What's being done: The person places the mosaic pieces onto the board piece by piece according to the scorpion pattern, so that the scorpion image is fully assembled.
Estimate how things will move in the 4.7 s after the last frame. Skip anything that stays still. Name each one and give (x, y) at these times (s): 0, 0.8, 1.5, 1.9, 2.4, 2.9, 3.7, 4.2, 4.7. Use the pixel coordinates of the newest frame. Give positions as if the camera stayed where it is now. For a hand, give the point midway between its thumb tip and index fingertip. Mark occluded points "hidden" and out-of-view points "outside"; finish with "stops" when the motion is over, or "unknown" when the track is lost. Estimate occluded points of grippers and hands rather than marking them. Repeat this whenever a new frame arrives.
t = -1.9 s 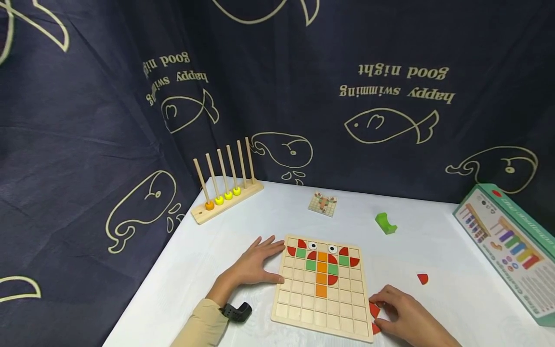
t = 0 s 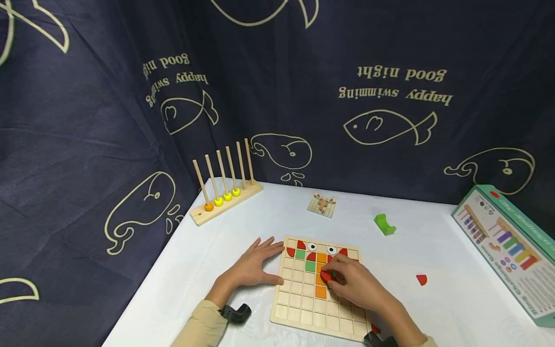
red quarter-circle mosaic piece: (325, 277) (309, 277) stops
red quarter-circle mosaic piece: (421, 280) (421, 280) (421, 280) (421, 280) (421, 280) (421, 280) (410, 283) (387, 286) (375, 289)
right hand: (325, 280) (309, 279) (324, 277) (353, 284) (388, 291) (424, 285) (408, 288) (385, 291) (374, 294)

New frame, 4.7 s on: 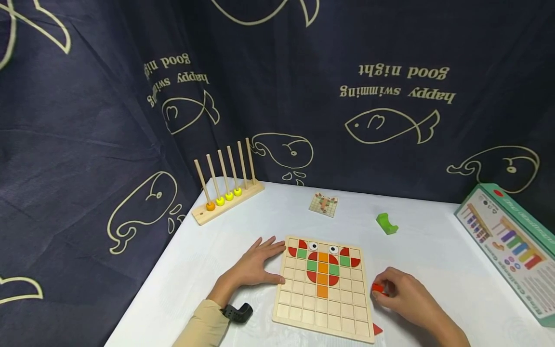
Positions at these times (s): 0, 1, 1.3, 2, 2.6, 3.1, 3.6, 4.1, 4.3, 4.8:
red quarter-circle mosaic piece: (377, 288) (360, 297) (348, 300) (325, 304) stops
red triangle mosaic piece: (377, 330) (377, 330) (377, 330) (377, 330) (377, 330) (377, 330) (377, 330) (376, 326) (379, 315) (379, 308)
right hand: (376, 293) (363, 304) (353, 307) (328, 311) (323, 308) (350, 298) (376, 317) (376, 328) (375, 320) (378, 312)

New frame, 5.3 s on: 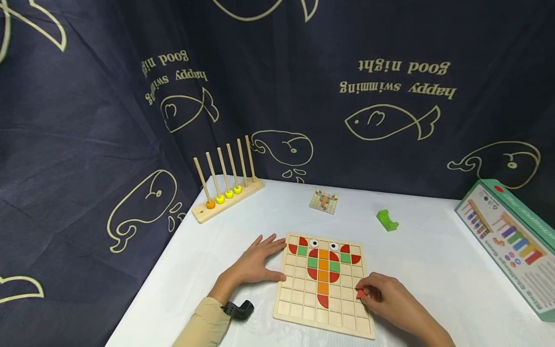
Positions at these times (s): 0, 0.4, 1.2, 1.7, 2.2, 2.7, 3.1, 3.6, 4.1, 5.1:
red triangle mosaic piece: (361, 294) (342, 292) (334, 292) stops
red triangle mosaic piece: (386, 292) (386, 292) (386, 292) (386, 292) (386, 292) (387, 292) (387, 292) (384, 295) (365, 297) (335, 304)
right hand: (360, 297) (342, 295) (334, 295) (334, 297) (336, 298) (377, 289) (389, 294) (381, 299) (362, 302) (335, 308)

